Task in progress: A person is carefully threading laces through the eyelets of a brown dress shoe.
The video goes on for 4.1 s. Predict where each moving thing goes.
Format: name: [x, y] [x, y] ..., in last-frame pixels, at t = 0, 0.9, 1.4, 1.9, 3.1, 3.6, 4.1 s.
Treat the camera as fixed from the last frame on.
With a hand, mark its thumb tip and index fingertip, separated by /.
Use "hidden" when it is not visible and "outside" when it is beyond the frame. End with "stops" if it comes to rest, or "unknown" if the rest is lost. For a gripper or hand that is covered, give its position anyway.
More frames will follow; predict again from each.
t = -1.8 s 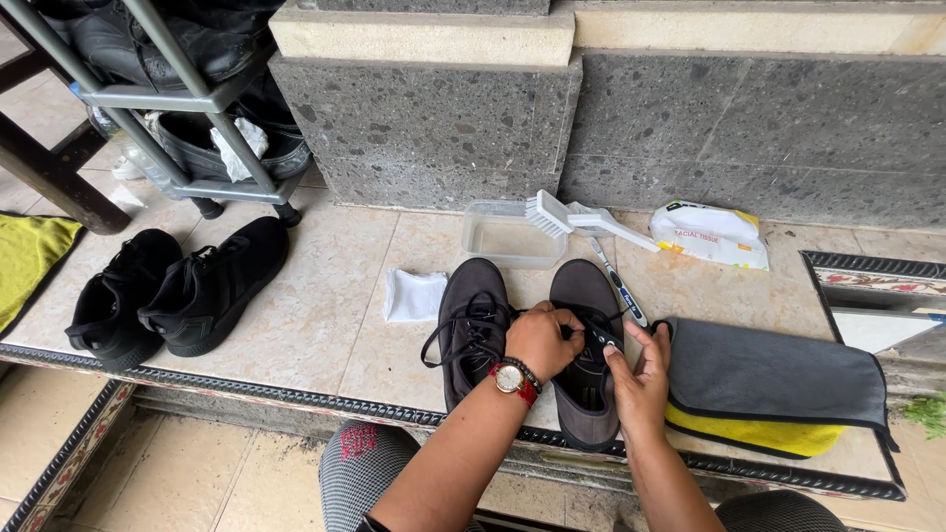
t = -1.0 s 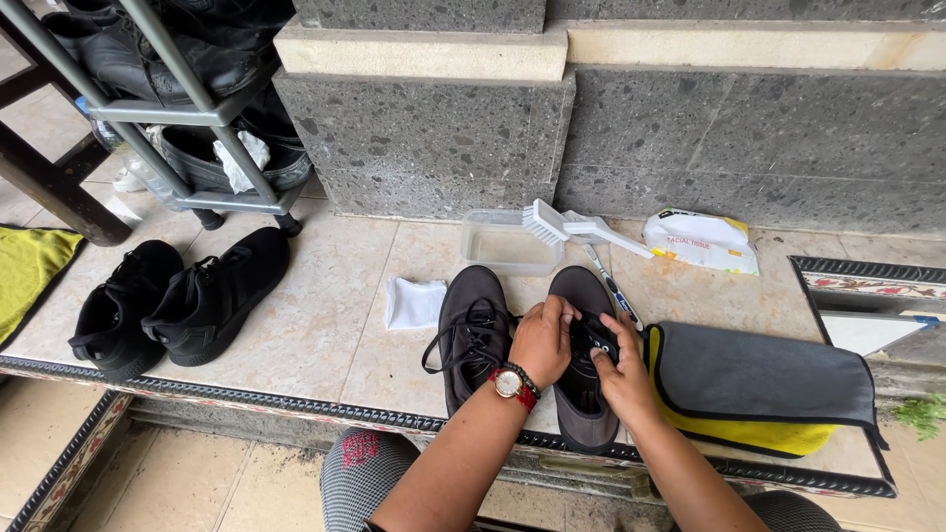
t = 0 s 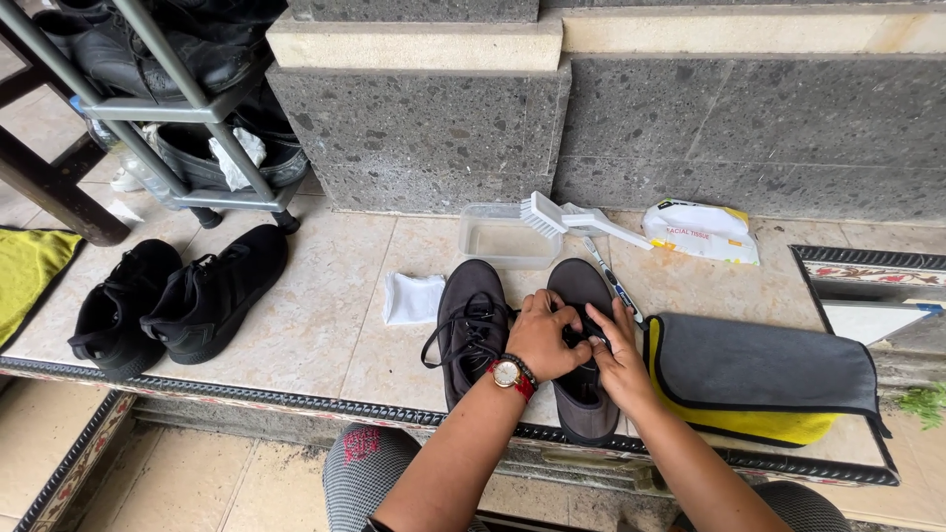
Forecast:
black shoelace: [588, 328] [584, 330] [571, 320] [573, 320] [585, 337] [610, 309] [698, 318]
left hand: [584, 347]/[575, 333] [562, 313]/[563, 310] [525, 292]/[532, 289] [550, 307]/[563, 303] [557, 300]/[568, 298] [551, 310]/[566, 299] [551, 319]/[569, 297]
right hand: [593, 341]/[588, 305] [636, 314]/[634, 286] [583, 350]/[602, 318] [584, 324]/[585, 315] [582, 347]/[584, 340] [656, 291]/[649, 290] [890, 266]/[898, 249]

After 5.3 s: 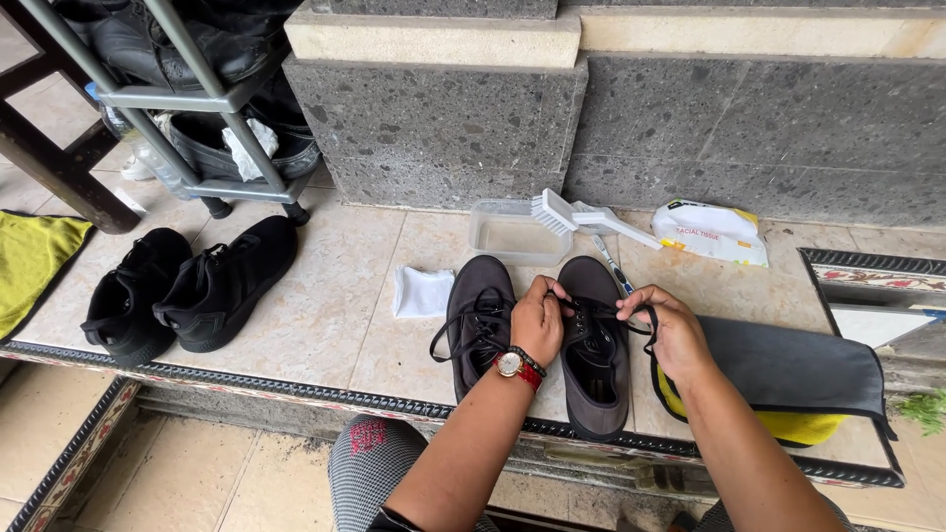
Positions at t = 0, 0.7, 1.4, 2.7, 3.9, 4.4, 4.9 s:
black shoelace: [621, 318] [590, 315] [602, 316] [594, 319] [600, 319] stops
left hand: [548, 296]/[565, 296] [545, 297]/[562, 297] [590, 335]/[576, 306] [574, 319]/[573, 303] [582, 332]/[571, 300] [574, 321]/[572, 299] [572, 317]/[571, 298]
right hand: [638, 312]/[628, 301] [592, 304]/[591, 292] [599, 295]/[595, 292] [604, 319]/[596, 314] [604, 301]/[603, 301] [610, 299]/[609, 301] [615, 293]/[609, 297]

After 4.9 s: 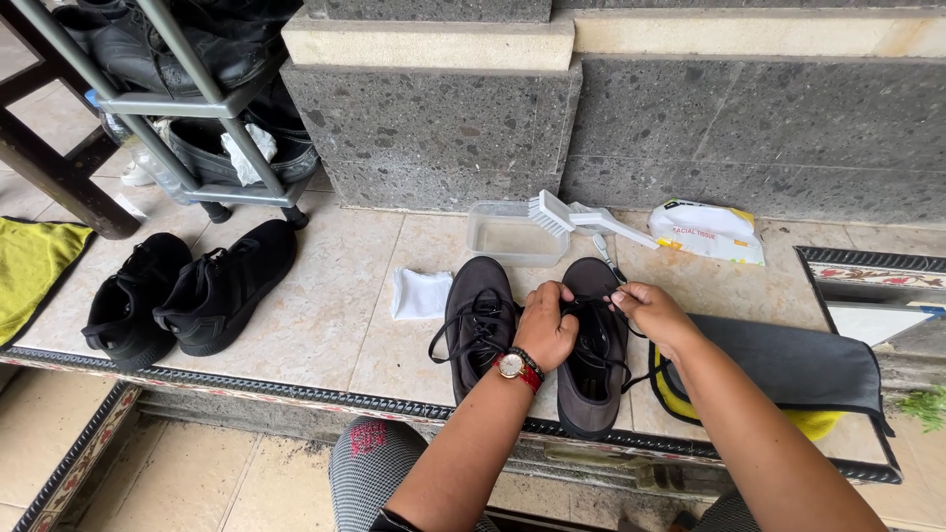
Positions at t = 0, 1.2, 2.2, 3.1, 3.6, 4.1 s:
left hand: [570, 317]/[569, 298] [562, 294]/[566, 284] [587, 333]/[574, 301] [557, 296]/[566, 290] [537, 283]/[546, 280] [573, 310]/[571, 285]
right hand: [614, 293]/[608, 297] [630, 325]/[627, 307] [620, 298]/[618, 300] [596, 309]/[601, 306] [636, 298]/[625, 299] [599, 307]/[602, 297]

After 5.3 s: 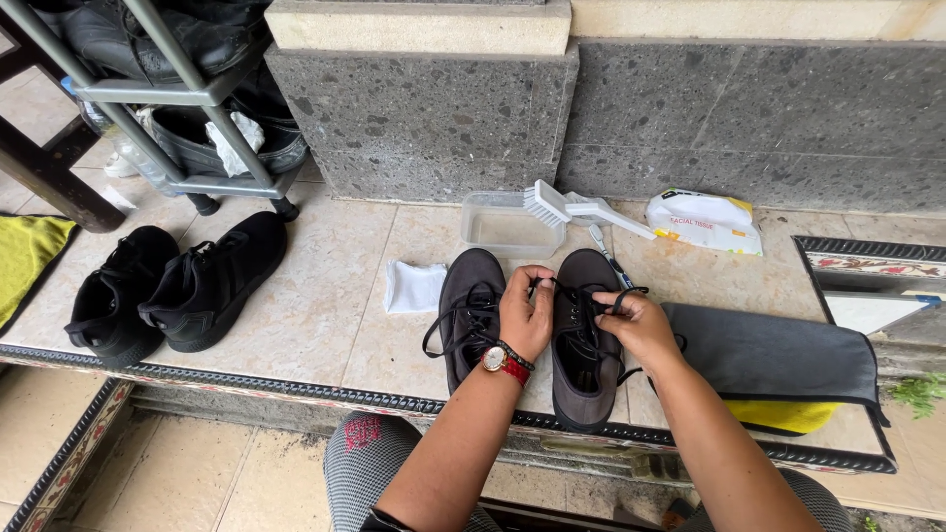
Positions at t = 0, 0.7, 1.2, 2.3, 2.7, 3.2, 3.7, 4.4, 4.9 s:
black shoelace: [597, 307] [604, 308] [604, 305] [608, 308] [620, 303] stops
left hand: [541, 278]/[549, 273] [544, 277]/[549, 272] [555, 283]/[557, 276] [577, 330]/[570, 284] stops
right hand: [593, 317]/[597, 292] [614, 294]/[610, 292] [639, 288]/[633, 291] [605, 301]/[602, 298] [641, 293]/[635, 295] [597, 305]/[601, 300] [624, 299]/[623, 297] [599, 304]/[603, 301] [620, 300]/[621, 296]

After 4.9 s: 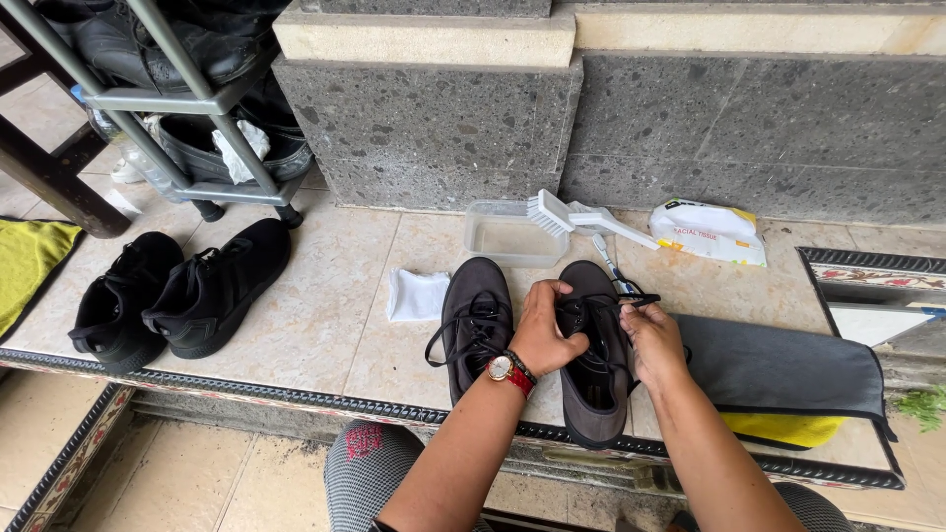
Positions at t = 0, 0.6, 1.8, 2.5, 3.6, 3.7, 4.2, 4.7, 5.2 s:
black shoelace: [619, 304] [609, 310] [612, 309] [612, 308] [612, 308] [612, 308] [611, 309] [613, 308] [637, 316]
left hand: [580, 338]/[568, 291] [566, 316]/[565, 297] [572, 318]/[575, 305] [574, 329]/[576, 302] [568, 323]/[570, 297] [568, 323]/[572, 297] [569, 324]/[575, 302] stops
right hand: [623, 306]/[624, 302] [607, 307]/[611, 310] [604, 309]/[608, 308] [598, 310]/[601, 305] [603, 309]/[606, 308] [605, 308]/[608, 307] [595, 314]/[599, 305] [597, 312]/[600, 302] [672, 308]/[665, 297]

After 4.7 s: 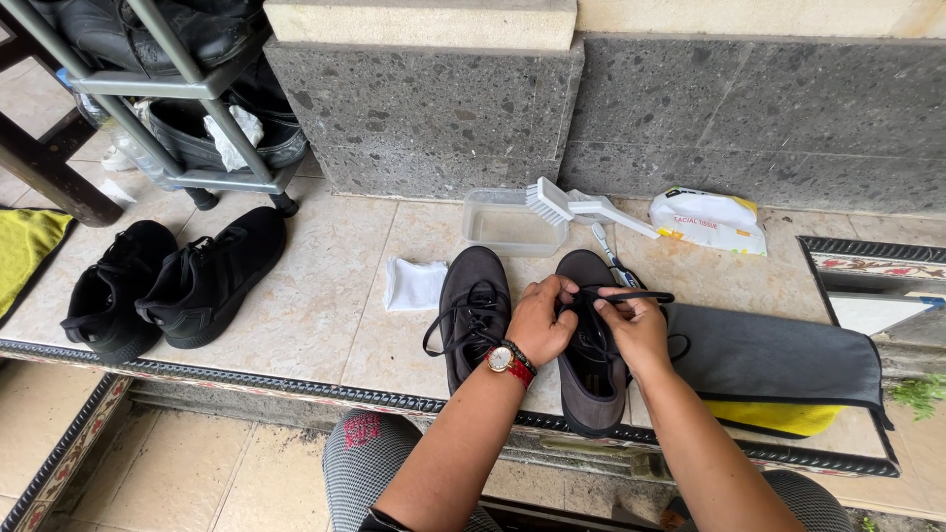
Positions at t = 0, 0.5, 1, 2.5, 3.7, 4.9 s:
black shoelace: [613, 299] [638, 306] [638, 309] [598, 299] [602, 293] [590, 293]
left hand: [569, 314]/[574, 291] [574, 318]/[575, 293] [575, 319]/[575, 292] [569, 289]/[576, 280] [545, 272]/[552, 274] [546, 269]/[554, 276]
right hand: [597, 302]/[600, 292] [672, 298]/[666, 287] [683, 292]/[686, 279] [587, 275]/[585, 272] [609, 313]/[609, 301] [619, 311]/[608, 297]

